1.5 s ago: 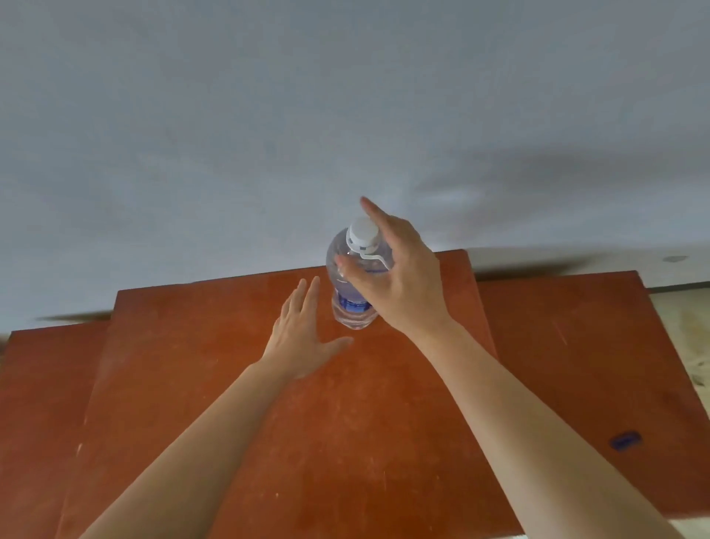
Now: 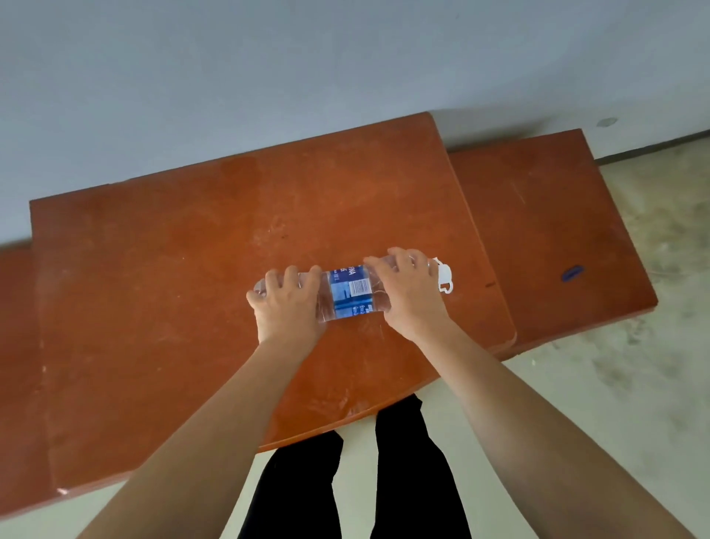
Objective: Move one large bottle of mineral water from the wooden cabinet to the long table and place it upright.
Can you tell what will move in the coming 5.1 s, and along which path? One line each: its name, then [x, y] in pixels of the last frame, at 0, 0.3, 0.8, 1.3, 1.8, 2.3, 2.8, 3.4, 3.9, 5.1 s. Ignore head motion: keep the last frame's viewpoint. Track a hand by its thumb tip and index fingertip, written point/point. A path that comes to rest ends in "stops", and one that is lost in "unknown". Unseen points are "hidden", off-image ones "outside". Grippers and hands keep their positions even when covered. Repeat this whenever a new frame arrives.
large water bottle with blue label: [352, 291] [344, 346] [371, 499] outside hidden hidden hidden hidden hidden hidden
left hand: [327, 317]/[314, 267] [313, 369]/[316, 312] [345, 527]/[371, 465] outside unknown
right hand: [373, 302]/[368, 255] [363, 368]/[370, 319] outside/[429, 505] unknown

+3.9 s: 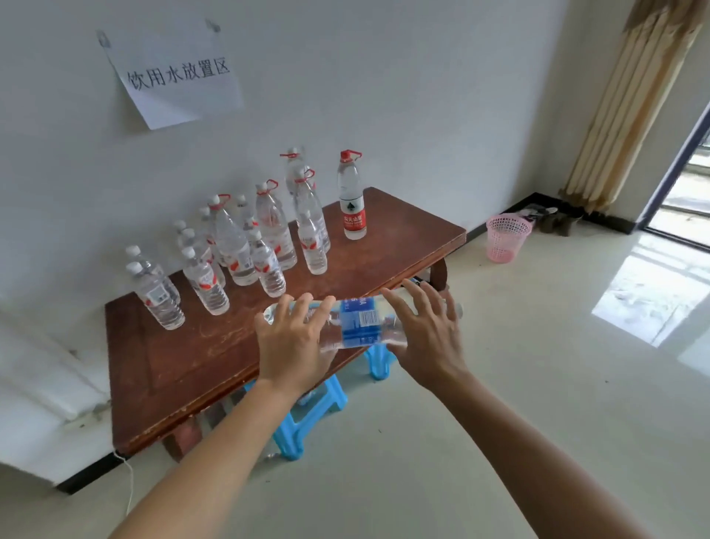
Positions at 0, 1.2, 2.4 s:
large water bottle with blue label: [361, 321] [369, 205] [354, 194]
small water bottle with white cap and red-white label: [313, 246] [313, 246] [303, 235]
left hand: [336, 353]/[326, 303] [375, 233]/[361, 219] [324, 224]/[304, 219]
right hand: [386, 350]/[388, 293] [374, 173]/[379, 173] [340, 178]/[343, 176]

